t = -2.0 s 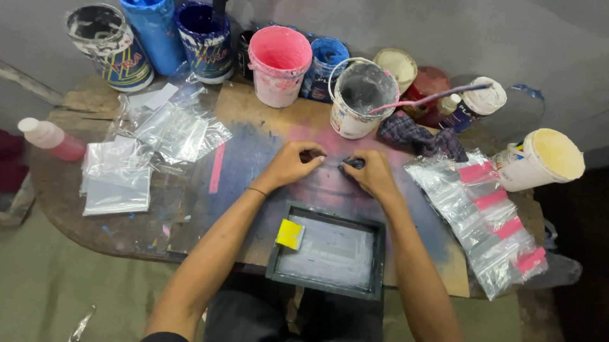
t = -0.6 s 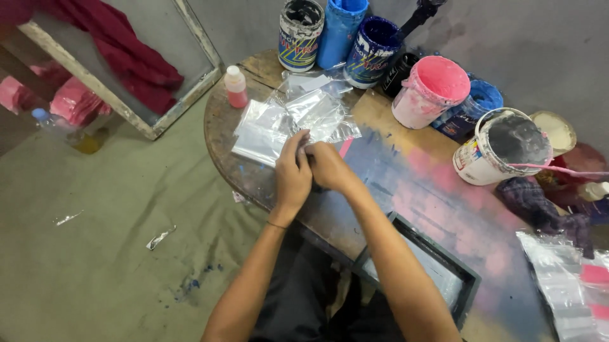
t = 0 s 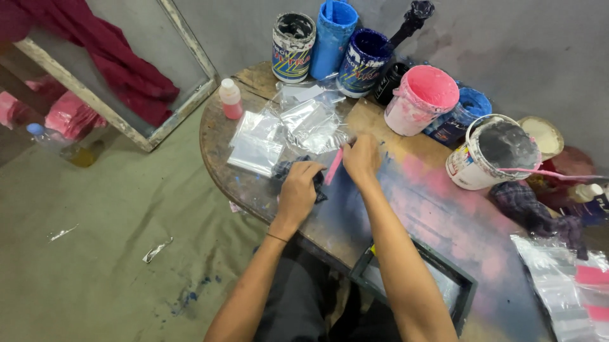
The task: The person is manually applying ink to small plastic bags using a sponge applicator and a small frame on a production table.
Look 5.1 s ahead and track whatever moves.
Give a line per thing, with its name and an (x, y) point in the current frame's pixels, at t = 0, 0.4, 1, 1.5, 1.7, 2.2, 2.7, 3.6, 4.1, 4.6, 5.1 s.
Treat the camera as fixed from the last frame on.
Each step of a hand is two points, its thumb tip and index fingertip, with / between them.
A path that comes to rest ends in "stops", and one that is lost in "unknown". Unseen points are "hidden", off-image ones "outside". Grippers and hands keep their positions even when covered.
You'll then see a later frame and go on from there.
dark checked rag: (297, 176) (312, 175) stops
long clear plastic bag: (322, 131) (345, 141) (350, 160) (370, 170) (402, 182) (433, 216) (430, 217) (437, 221) (436, 221) stops
left hand: (310, 174)/(326, 168) (341, 178)/(343, 165) (339, 165)/(351, 156) (325, 146)/(337, 133) (354, 159)/(364, 147) (386, 188)/(393, 174) (383, 191)/(392, 183) (391, 197)/(395, 184) (390, 190)/(393, 180) (387, 179)/(388, 174) (389, 182)/(391, 180)
right hand: (342, 145)/(348, 148) (348, 145)/(351, 131) (342, 168)/(342, 156) (398, 193)/(403, 178) (449, 217)/(450, 206) (491, 252)/(494, 241) (486, 248)/(497, 240) (505, 259)/(507, 248) (504, 251)/(511, 245) (500, 251)/(501, 246) (500, 252)/(505, 243)

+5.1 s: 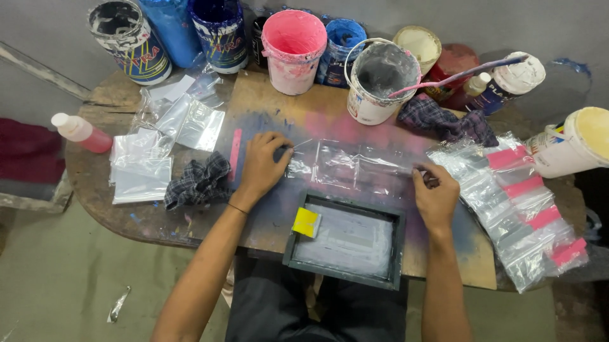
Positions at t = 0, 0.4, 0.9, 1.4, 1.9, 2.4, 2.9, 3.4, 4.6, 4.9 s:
right hand: (415, 174)/(416, 164) (428, 168)/(426, 160) (420, 172)/(417, 172) (418, 177)/(419, 172) (412, 179)/(420, 173) (410, 183)/(424, 160) (410, 184)/(412, 176) (413, 188)/(422, 166) (429, 166)/(423, 166) (430, 168)/(420, 170)

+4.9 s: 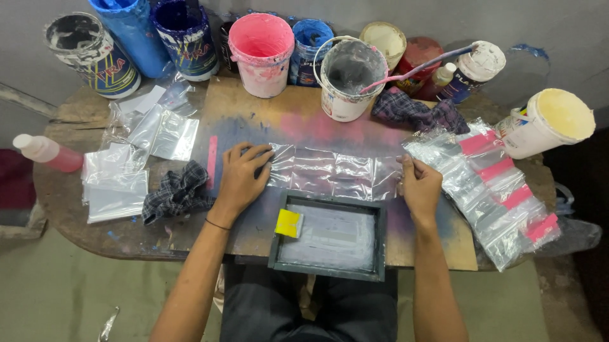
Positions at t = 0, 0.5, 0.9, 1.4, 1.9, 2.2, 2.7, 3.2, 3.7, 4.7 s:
right hand: (405, 159)/(396, 162) (400, 160)/(400, 161) (399, 165)/(403, 167) (401, 159)/(403, 165) (398, 164)/(408, 160) (406, 163)/(403, 157) (395, 166)/(388, 161) stops

